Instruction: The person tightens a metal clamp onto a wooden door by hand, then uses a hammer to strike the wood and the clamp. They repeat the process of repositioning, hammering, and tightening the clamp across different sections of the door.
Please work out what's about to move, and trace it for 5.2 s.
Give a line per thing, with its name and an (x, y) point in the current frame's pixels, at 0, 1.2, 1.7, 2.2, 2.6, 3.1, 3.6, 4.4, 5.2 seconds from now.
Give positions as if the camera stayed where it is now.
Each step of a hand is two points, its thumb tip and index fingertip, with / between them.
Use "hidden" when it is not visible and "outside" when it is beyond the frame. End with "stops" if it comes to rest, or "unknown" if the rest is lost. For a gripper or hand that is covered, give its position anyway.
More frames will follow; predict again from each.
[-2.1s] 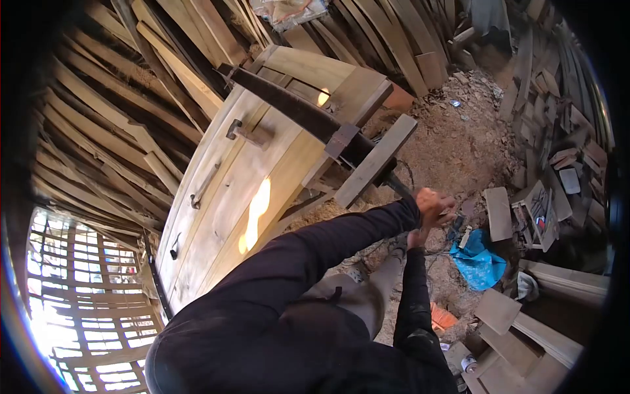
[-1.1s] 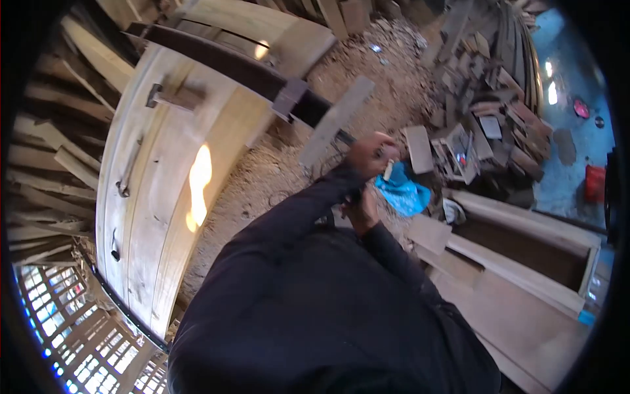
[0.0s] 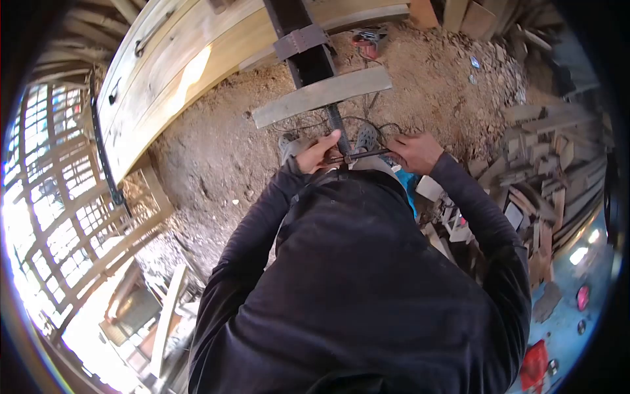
screw handle of the wide brown bar clamp: (362, 155) (380, 134) (369, 136) (327, 178) (318, 178) (305, 186) (267, 191) (323, 165) (326, 186)
left hand: (334, 131)/(345, 143) (351, 126)/(347, 135) (348, 126)/(345, 137) (354, 177)/(362, 165) (359, 166)/(354, 162) (364, 169)/(375, 158) (294, 162)/(293, 137) (322, 129)/(338, 148) (340, 118)/(346, 143)
right hand: (391, 156)/(394, 148) (378, 151)/(374, 146) (347, 159)/(349, 149) (333, 150)/(345, 149) (350, 145)/(359, 146) (336, 165)/(333, 165) (328, 167)/(311, 160) (425, 139)/(410, 139) (372, 164)/(392, 144)

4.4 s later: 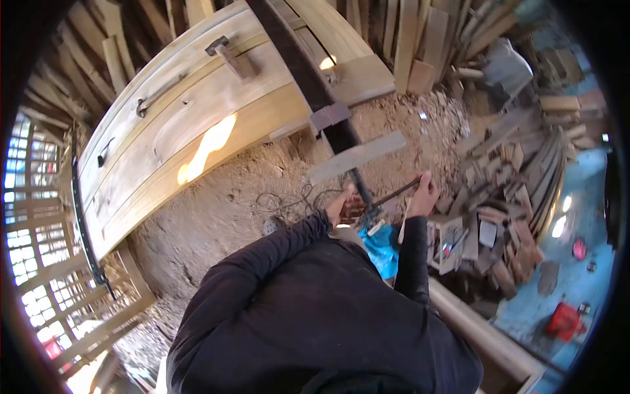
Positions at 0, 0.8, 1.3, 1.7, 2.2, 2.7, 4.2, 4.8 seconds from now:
screw handle of the wide brown bar clamp: (392, 195) (386, 215) (373, 202) (394, 195) (382, 198) (391, 200) (394, 88) hidden
left hand: (350, 187)/(361, 202) (367, 173)/(371, 194) (369, 177)/(371, 184) (365, 179)/(366, 189) (353, 190)/(349, 202) (362, 183)/(362, 193) (403, 69)/(373, 57) (382, 64)/(365, 51)
right hand: (427, 176)/(416, 179) (395, 204)/(403, 187) (394, 190)/(398, 186) (378, 204)/(376, 200) (359, 213)/(354, 211) (364, 211)/(359, 200) (432, 94)/(432, 94) (388, 43)/(384, 40)

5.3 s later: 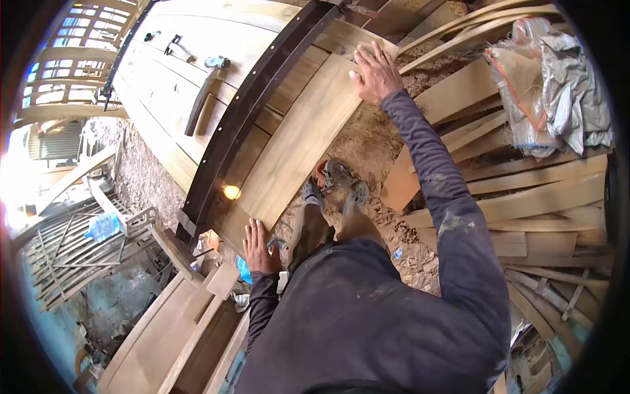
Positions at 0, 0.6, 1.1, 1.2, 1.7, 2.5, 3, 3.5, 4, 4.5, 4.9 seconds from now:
short sledgehammer with wooden handle: (205, 90) (205, 90) (205, 90) (205, 90) (205, 90) (205, 90) (205, 90) (205, 90) (205, 90) (206, 87) (195, 80)
right hand: (356, 71)/(358, 49) (354, 71)/(353, 50) (377, 67)/(364, 64) (378, 67)/(366, 64) (398, 61)/(374, 53) (398, 174)/(391, 174) (387, 207)/(388, 209) (397, 212)/(401, 213) (355, 199)/(365, 185) (192, 103)/(207, 91) (188, 67)/(184, 77)

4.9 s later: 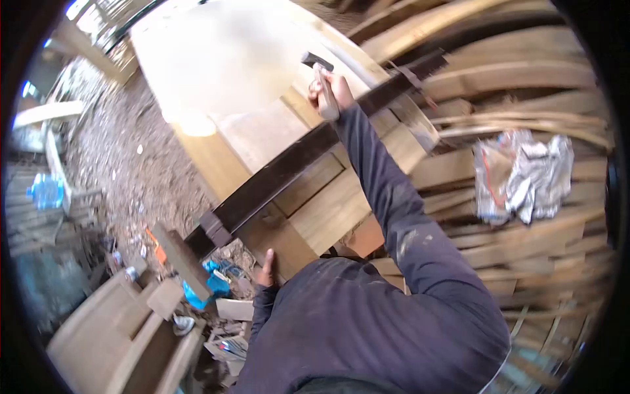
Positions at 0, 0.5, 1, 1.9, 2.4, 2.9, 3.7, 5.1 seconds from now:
short sledgehammer with wooden handle: (323, 87) (473, 283) (447, 249) (426, 294) (398, 302) (335, 306) (347, 329) (88, 224)
left hand: (269, 252)/(272, 248) (263, 242)/(267, 243) (263, 243)/(265, 245) (262, 241)/(261, 247) (273, 258)/(274, 252) (275, 266)/(276, 258) (246, 273)/(252, 267) (96, 239)/(98, 237)
right hand: (323, 71)/(318, 78) (480, 283)/(477, 283) (451, 245)/(447, 246) (434, 288)/(429, 289) (407, 301)/(398, 299) (351, 317)/(344, 317) (347, 335)/(339, 335) (81, 239)/(90, 228)

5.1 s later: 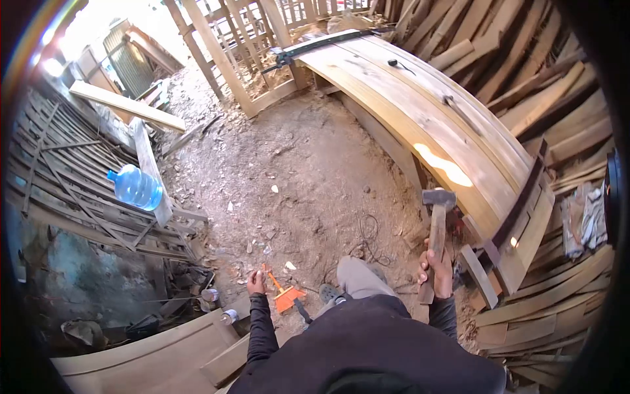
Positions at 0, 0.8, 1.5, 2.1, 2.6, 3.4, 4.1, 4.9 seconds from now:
short sledgehammer with wooden handle: (436, 234) (337, 79) (320, 44) (316, 29) (319, 30) (325, 31) (338, 46) (329, 42)
left hand: (257, 270)/(258, 269) (266, 185)/(268, 188) (252, 83)/(252, 87) (261, 58)/(262, 62) (259, 58)/(260, 64) (253, 76)/(254, 82) (247, 67)/(246, 72) (201, 99)/(201, 103)
right hand: (433, 250)/(429, 241) (336, 78)/(338, 84) (317, 42)/(318, 47) (314, 27)/(315, 31) (298, 19)/(298, 18) (321, 29)/(327, 32) (339, 45)/(346, 43) (269, 64)/(276, 61)

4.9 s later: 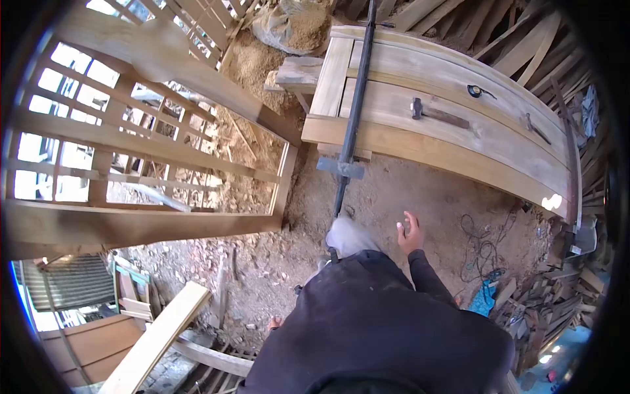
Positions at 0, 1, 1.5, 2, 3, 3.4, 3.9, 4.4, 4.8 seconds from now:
crank handle of the slim dark bar clamp: (337, 213) (332, 216) (328, 223) (327, 218) (324, 209) (321, 207) (322, 215) (324, 205) (327, 205)
left hand: (274, 309)/(275, 308) (352, 119)/(353, 109) (372, 114)/(371, 96) (373, 122)/(376, 103) (360, 121)/(365, 101) (356, 109)/(351, 93) (329, 196)/(336, 200) (347, 197)/(341, 207) (353, 202)/(342, 207)
right hand: (400, 226)/(407, 214) (330, 202)/(333, 203) (326, 214)/(327, 213) (331, 209)/(328, 209) (324, 208)/(321, 205) (315, 206)/(316, 204) (322, 205)/(320, 207) stops

